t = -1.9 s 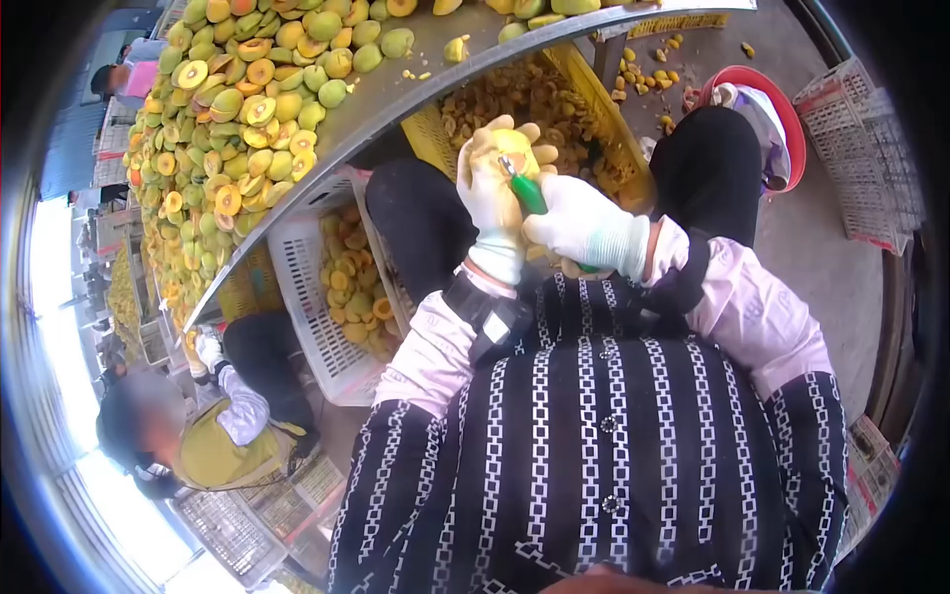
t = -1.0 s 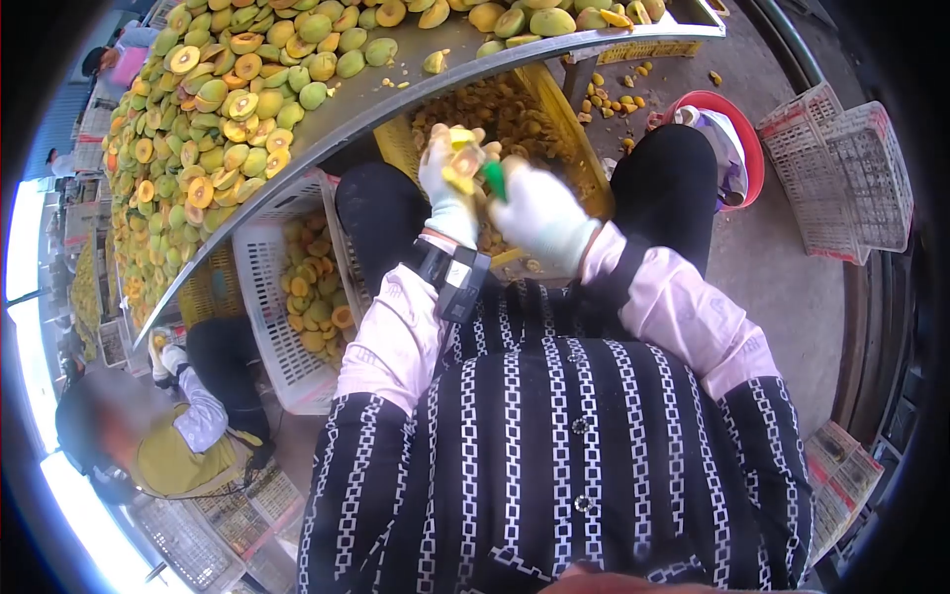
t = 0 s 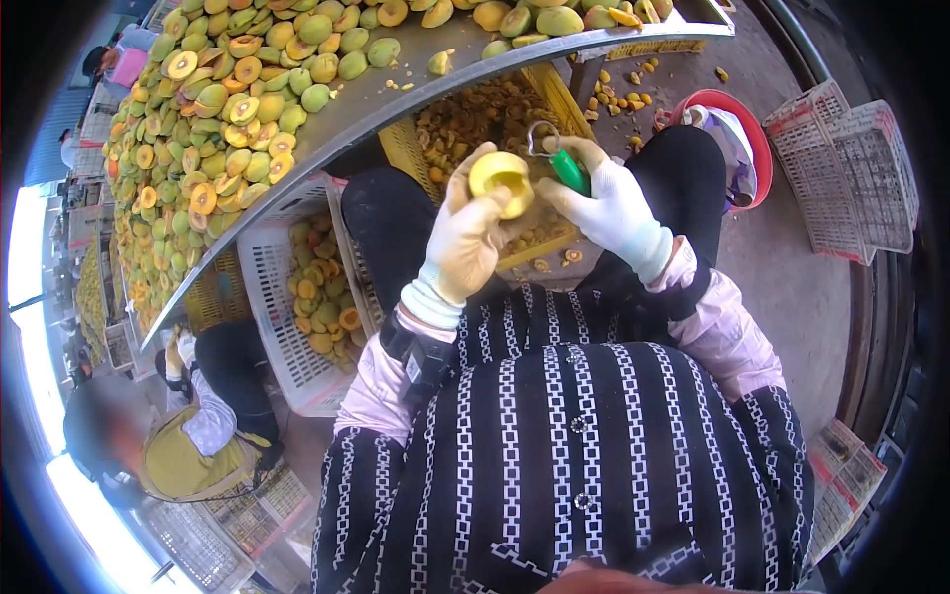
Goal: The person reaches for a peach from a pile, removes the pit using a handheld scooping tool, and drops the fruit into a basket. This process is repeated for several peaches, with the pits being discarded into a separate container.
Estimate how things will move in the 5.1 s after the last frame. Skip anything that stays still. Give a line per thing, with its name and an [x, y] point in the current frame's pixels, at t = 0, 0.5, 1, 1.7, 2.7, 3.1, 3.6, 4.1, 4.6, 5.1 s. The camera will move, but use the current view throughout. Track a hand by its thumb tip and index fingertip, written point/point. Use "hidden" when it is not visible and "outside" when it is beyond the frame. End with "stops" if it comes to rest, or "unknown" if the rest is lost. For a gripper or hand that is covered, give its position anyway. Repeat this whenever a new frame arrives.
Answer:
green-handled pitting tool: [567, 169] [535, 172] [550, 173] [533, 162] [526, 176] [520, 188] [469, 218] [463, 220] [458, 222] [454, 223]
yellow peach half: [500, 183] [479, 193] [486, 215] hidden hidden hidden hidden hidden hidden hidden
yellow peach half: hidden hidden hidden hidden [339, 141] [433, 153] [428, 195] [418, 195] [431, 193] [434, 192]
peach pit with yellow flesh: hidden hidden hidden hidden hidden [431, 158] [432, 194] [418, 196] [430, 200] [428, 192]
left hand: [499, 188]/[494, 149] [477, 181]/[474, 156] [485, 210]/[487, 190] [258, 218]/[243, 205] [308, 138]/[311, 107] [386, 151]/[403, 116] [366, 176]/[413, 147] [354, 186]/[407, 155] [401, 160]/[446, 176] [401, 147]/[444, 155]
right hand: [545, 185]/[554, 152] [520, 190]/[522, 189] [545, 189]/[547, 159] [531, 173]/[532, 155] [525, 187]/[516, 156] [522, 211]/[505, 152] [489, 237]/[446, 183] [483, 254]/[430, 190] [480, 257]/[435, 201] [447, 247]/[424, 194]

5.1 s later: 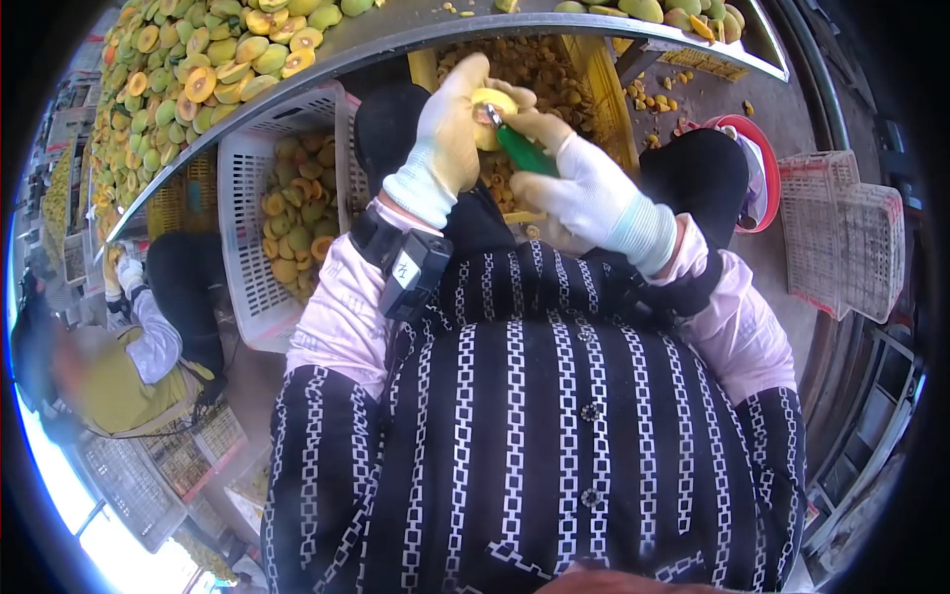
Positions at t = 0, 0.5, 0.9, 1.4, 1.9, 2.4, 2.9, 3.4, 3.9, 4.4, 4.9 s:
green-handled pitting tool: [522, 150] [533, 142] [558, 123] [620, 121] [638, 120] [579, 133] [630, 131] [587, 128] [573, 132] [577, 143] [583, 173]
yellow peach half: [491, 116] [504, 110] [518, 100] [521, 117] [533, 142] hidden hidden hidden hidden hidden hidden
orange peach half: hidden hidden hidden hidden hidden hidden hidden hidden outside [509, 105] [525, 142]
peach pit with yellow flesh: [485, 114] [501, 110] [521, 93] [595, 84] [621, 92] [543, 108] hidden hidden hidden hidden hidden
left hand: [473, 59]/[514, 82] [471, 65]/[511, 75] [484, 62]/[530, 69] [522, 112]/[525, 83] [533, 131]/[536, 112] [487, 133]/[445, 66] [472, 29]/[473, 29] outside outside [457, 48]/[538, 61] [475, 85]/[558, 112]
right hand: [510, 173]/[495, 110] [526, 165]/[530, 167] [554, 141]/[561, 167] [605, 131]/[615, 101] [629, 128]/[641, 115] [583, 149]/[581, 112] [630, 146]/[633, 123] [589, 134]/[591, 125] [579, 145]/[571, 115] [597, 172]/[581, 112] [578, 233]/[555, 146]

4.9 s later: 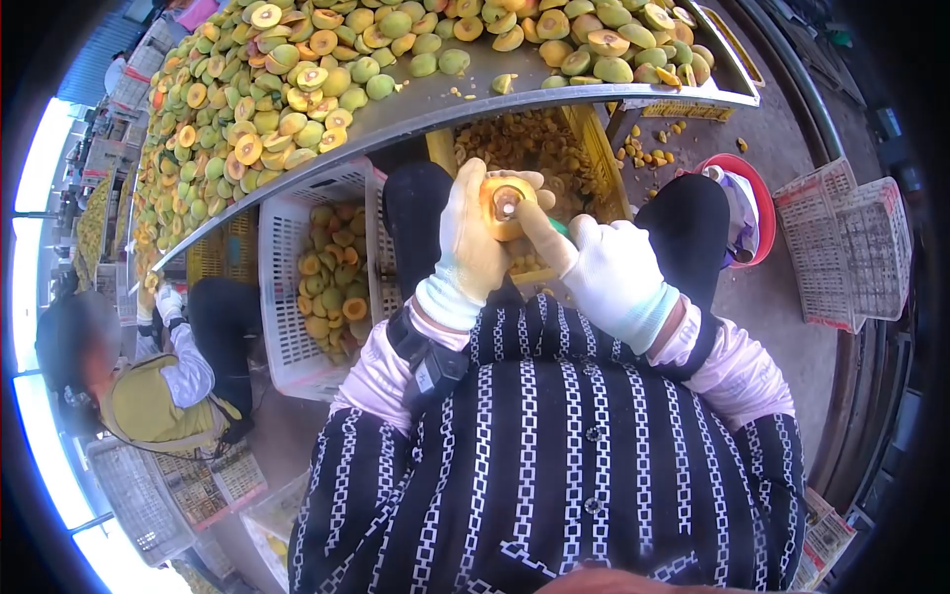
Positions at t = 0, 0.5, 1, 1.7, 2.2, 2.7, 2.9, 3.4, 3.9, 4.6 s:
green-handled pitting tool: [552, 224] [550, 230] [549, 236] [541, 241] [545, 230] [542, 228] [543, 231] [557, 229] [584, 186] [597, 216]
orange peach half: [506, 205] [510, 215] [525, 219] [524, 221] [516, 201] [516, 197] [518, 200] [528, 201] [535, 198] [524, 214]
left hand: [466, 163]/[531, 178] [506, 166]/[530, 211] [513, 170]/[548, 208] [516, 174]/[547, 214] [492, 156]/[527, 173] [488, 154]/[529, 170] [488, 162]/[527, 171] [505, 158]/[542, 174] [514, 162]/[544, 182] [518, 202]/[531, 180]
right hand: [558, 275]/[524, 205] [545, 279]/[520, 226] [565, 267]/[569, 240] [562, 269]/[559, 240] [545, 264]/[540, 254] [540, 263]/[542, 257] [543, 266]/[543, 262] [553, 259]/[565, 274] [580, 203]/[594, 198] [586, 227]/[591, 192]

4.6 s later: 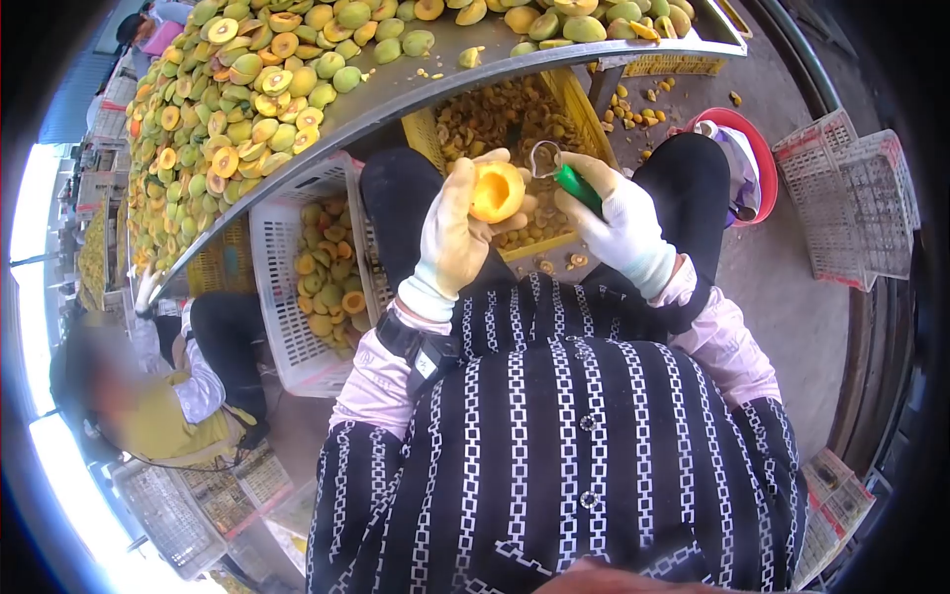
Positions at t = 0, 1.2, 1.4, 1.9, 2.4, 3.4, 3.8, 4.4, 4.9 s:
green-handled pitting tool: [574, 186] [546, 166] [539, 171] [540, 171] [510, 177] [491, 161] [618, 133] [535, 175] [514, 203]
yellow-green peach half: hidden hidden hidden [308, 96] [424, 151] [459, 137] [473, 133] [494, 158] [488, 169]
left hand: [484, 180]/[500, 154] [330, 72]/[308, 66] [350, 59]/[325, 55] [277, 99]/[307, 71] [391, 126]/[427, 109] [487, 143]/[482, 137] [429, 110]/[478, 95] [448, 121]/[506, 123] [450, 124]/[505, 147]
right hand: [564, 199]/[566, 160] [553, 178]/[544, 156] [548, 178]/[538, 162] [543, 184]/[530, 159] [526, 200]/[495, 149] [493, 178]/[498, 159] [612, 150]/[618, 124] [557, 195]/[551, 162] [522, 230]/[527, 208]

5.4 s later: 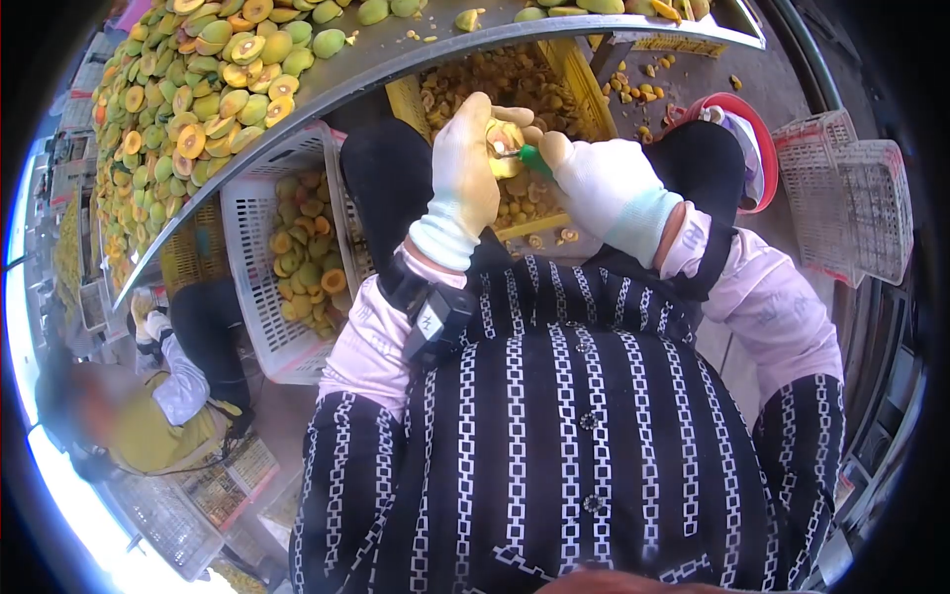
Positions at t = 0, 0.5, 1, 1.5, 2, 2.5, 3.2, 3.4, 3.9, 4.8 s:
green-handled pitting tool: [533, 159] [534, 189] [540, 200] [547, 198] [573, 173] [589, 130] [585, 143] [561, 143] [545, 140] [525, 166]
yellow-green peach half: [503, 147] [505, 160] [506, 172] [510, 164] [526, 125] [519, 141] hidden hidden hidden hidden
green peach half: [330, 43] [330, 43] [330, 43] [330, 43] [330, 43] [330, 43] [330, 43] [330, 43] [312, 33] [478, 150]
left hand: [475, 97]/[522, 117] [498, 100]/[536, 137] [514, 113]/[544, 157] [492, 116]/[528, 123] [493, 77]/[547, 84] [486, 99]/[523, 104] [283, 211]/[269, 200] [296, 90]/[282, 81] [290, 29]/[314, 18] [417, 111]/[484, 108]
right hand: [555, 179]/[554, 152] [540, 216]/[533, 177] [539, 241]/[546, 238] [548, 245]/[570, 257] [565, 201]/[596, 235] [583, 142]/[597, 129] [581, 151]/[598, 142] [559, 152]/[575, 145] [547, 151]/[549, 133] [552, 193]/[545, 137]

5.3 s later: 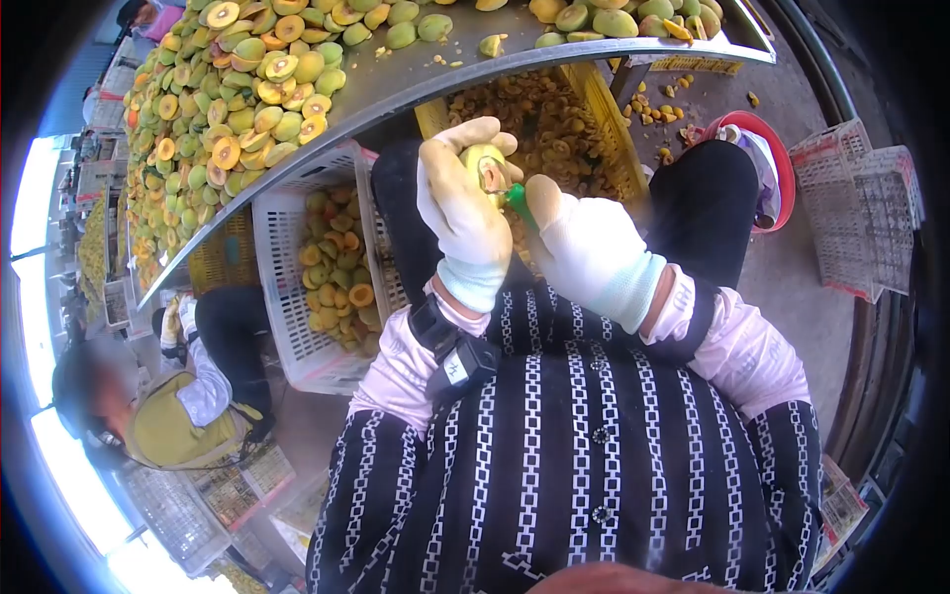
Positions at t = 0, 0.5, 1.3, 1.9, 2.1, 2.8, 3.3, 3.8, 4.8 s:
green-handled pitting tool: [518, 202] [538, 210] [539, 193] [539, 198] [547, 206] [546, 202] [600, 161] [600, 151] [606, 151]
green peach half: [485, 172] [515, 182] [518, 162] [523, 168] [526, 179] [523, 164] [515, 165] [528, 170] [308, 227]
left hand: [433, 141]/[485, 131] [459, 126]/[511, 145] [492, 117]/[523, 129] [494, 143]/[516, 140] [505, 144]/[537, 157] [485, 140]/[513, 134] [485, 139]/[522, 143] [497, 144]/[537, 136] [325, 226]/[297, 206]
right hand: [534, 235]/[534, 207] [552, 234]/[551, 205] [541, 219]/[546, 193] [539, 232]/[544, 222] [541, 246]/[526, 228] [529, 230]/[544, 240] [586, 171]/[604, 156] [590, 162]/[607, 147] [608, 162]/[611, 144]

